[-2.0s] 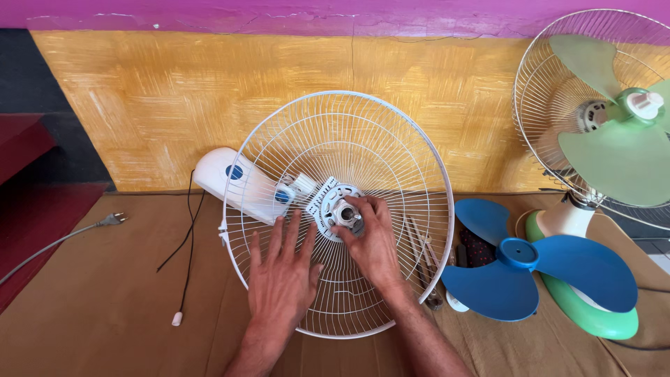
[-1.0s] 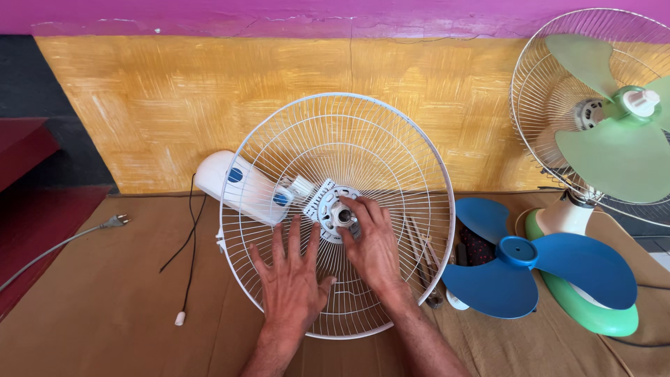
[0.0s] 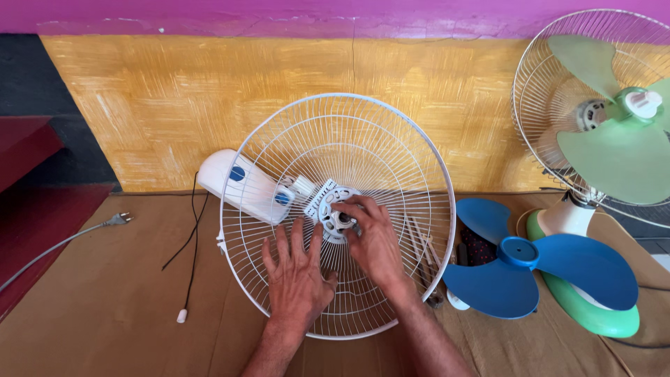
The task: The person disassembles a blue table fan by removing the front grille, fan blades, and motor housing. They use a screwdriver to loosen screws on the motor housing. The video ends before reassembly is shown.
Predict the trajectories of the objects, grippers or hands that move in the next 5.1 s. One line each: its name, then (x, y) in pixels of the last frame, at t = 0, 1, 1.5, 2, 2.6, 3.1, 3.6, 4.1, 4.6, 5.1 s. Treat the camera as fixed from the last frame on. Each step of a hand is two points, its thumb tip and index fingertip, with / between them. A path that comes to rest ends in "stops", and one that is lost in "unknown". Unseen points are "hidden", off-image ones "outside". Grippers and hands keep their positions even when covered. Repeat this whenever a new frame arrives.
left hand: (334, 279)/(316, 219) (333, 280)/(315, 221) (333, 282)/(316, 222) (334, 280)/(316, 221) (334, 278)/(317, 222) (332, 276)/(319, 222) (332, 277)/(318, 222) (332, 277)/(315, 222) (331, 279)/(315, 221) (326, 260)/(304, 223)
right hand: (343, 230)/(333, 203) (334, 236)/(345, 197) (333, 234)/(349, 195) (333, 235)/(351, 204) (344, 231)/(341, 200) (349, 230)/(342, 200) (333, 229)/(346, 202) (335, 235)/(347, 202) (340, 232)/(338, 204) (331, 232)/(345, 205)

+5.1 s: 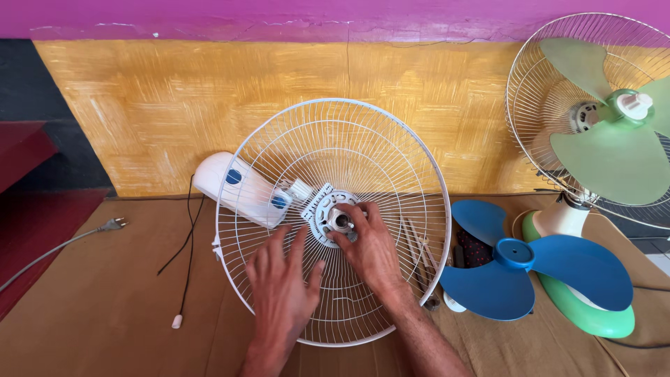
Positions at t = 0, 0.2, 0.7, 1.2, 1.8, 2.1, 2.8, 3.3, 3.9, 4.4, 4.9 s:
white plastic lock nut: (341, 220) (340, 218) (341, 221) (344, 223) (360, 233) (421, 227) (467, 234) (435, 251) stops
left hand: (323, 263)/(301, 226) (296, 250)/(279, 221) (230, 242)/(226, 227) (230, 242)/(222, 225) (231, 245)/(224, 230) (230, 246)/(223, 230) (231, 247)/(222, 232) (231, 246)/(222, 231) (232, 249)/(223, 232) (236, 246)/(224, 231) (208, 257)/(233, 239)
right hand: (328, 236)/(342, 208) (332, 235)/(334, 210) (332, 237)/(336, 210) (336, 239)/(341, 208) (352, 246)/(359, 220) (414, 240)/(425, 218) (468, 248)/(483, 250) (470, 251)/(478, 249) (333, 262)/(365, 205) (331, 252)/(352, 206) (331, 254)/(345, 221)

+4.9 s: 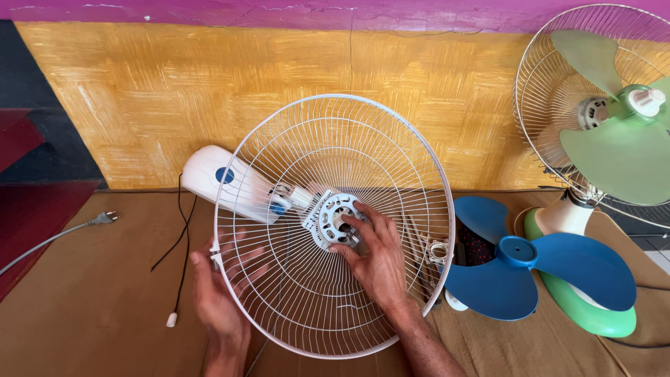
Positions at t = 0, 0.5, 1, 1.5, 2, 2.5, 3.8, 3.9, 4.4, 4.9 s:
white wire fan grille: (335, 224) (335, 227) (335, 226) (334, 228) (333, 228) (335, 229) (330, 229) (327, 226) (341, 219) (378, 217)
left hand: (199, 260)/(225, 239) (292, 238)/(300, 223) (297, 234)/(298, 216) (298, 231)/(294, 211) (267, 224)/(263, 207) (282, 216)/(273, 196) (285, 217)/(273, 195) (285, 218)/(271, 195) (283, 225)/(269, 201) (278, 220)/(260, 199)
right hand: (330, 254)/(344, 220) (330, 256)/(344, 221) (332, 256)/(340, 232) (333, 256)/(340, 234) (334, 254)/(339, 233) (333, 255)/(342, 230) (324, 250)/(334, 239) (323, 250)/(334, 236) (340, 251)/(350, 234) (369, 249)/(383, 235)

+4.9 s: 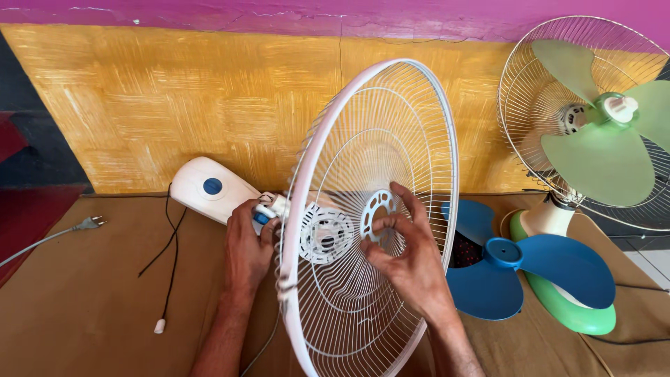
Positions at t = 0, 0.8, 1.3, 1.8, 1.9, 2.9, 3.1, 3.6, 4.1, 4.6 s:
white wire fan grille: (372, 217) (415, 158) (422, 148) (438, 159) (440, 160) (420, 129) (417, 123) (400, 99) (384, 96) (371, 116)
left hand: (274, 221)/(256, 200) (270, 227)/(255, 206) (268, 231)/(255, 207) (266, 235)/(255, 208) (264, 236)/(254, 208) (317, 259)/(310, 201) (314, 240)/(308, 199) (301, 215)/(296, 188) (269, 167)/(268, 153) (271, 155)/(271, 144)
right hand: (364, 248)/(377, 234) (393, 182)/(400, 174) (394, 167)/(397, 161) (400, 175)/(431, 143) (401, 175)/(433, 143) (390, 142)/(393, 141) (389, 134)/(391, 135) (375, 114)/(383, 116) (363, 118)/(373, 106) (346, 156)/(372, 125)

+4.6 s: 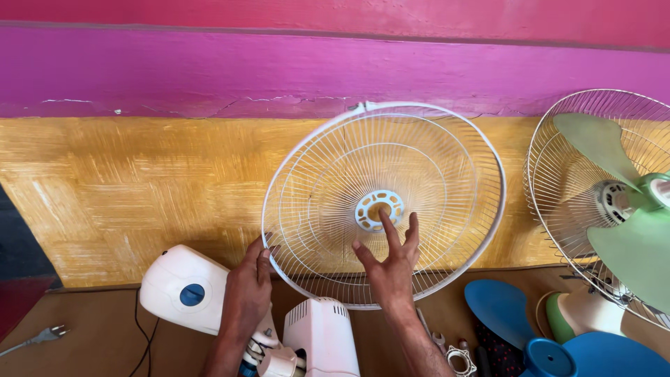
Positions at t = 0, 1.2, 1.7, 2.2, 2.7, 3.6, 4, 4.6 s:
white fan body with motor housing: (264, 335) (264, 335) (267, 353) (263, 348) (264, 348) (262, 346) (261, 348) (262, 341)
left hand: (268, 250)/(268, 233) (298, 358)/(289, 318) outside/(280, 340) outside/(279, 339) outside/(271, 352) outside/(272, 351) outside/(268, 354) outside/(268, 337)
right hand: (354, 247)/(382, 211) (338, 342)/(346, 304) outside/(348, 349) outside/(350, 344) outside/(353, 345) outside/(357, 349) outside/(358, 353) outside/(360, 351)

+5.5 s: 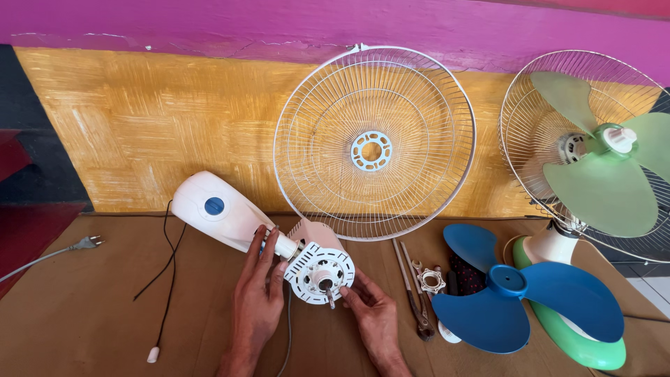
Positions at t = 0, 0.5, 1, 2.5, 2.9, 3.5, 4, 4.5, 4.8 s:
white fan body with motor housing: (272, 241) (274, 241) (270, 253) (273, 254) (271, 257) (274, 243) (273, 236) (282, 231) (281, 228)
left hand: (282, 262)/(274, 231) (285, 258)/(277, 228) (288, 283)/(281, 245) (296, 287)/(284, 242) (298, 298)/(285, 244) (292, 276)/(279, 234) (297, 261)/(297, 226) (305, 263)/(301, 232) (297, 266)/(290, 240)

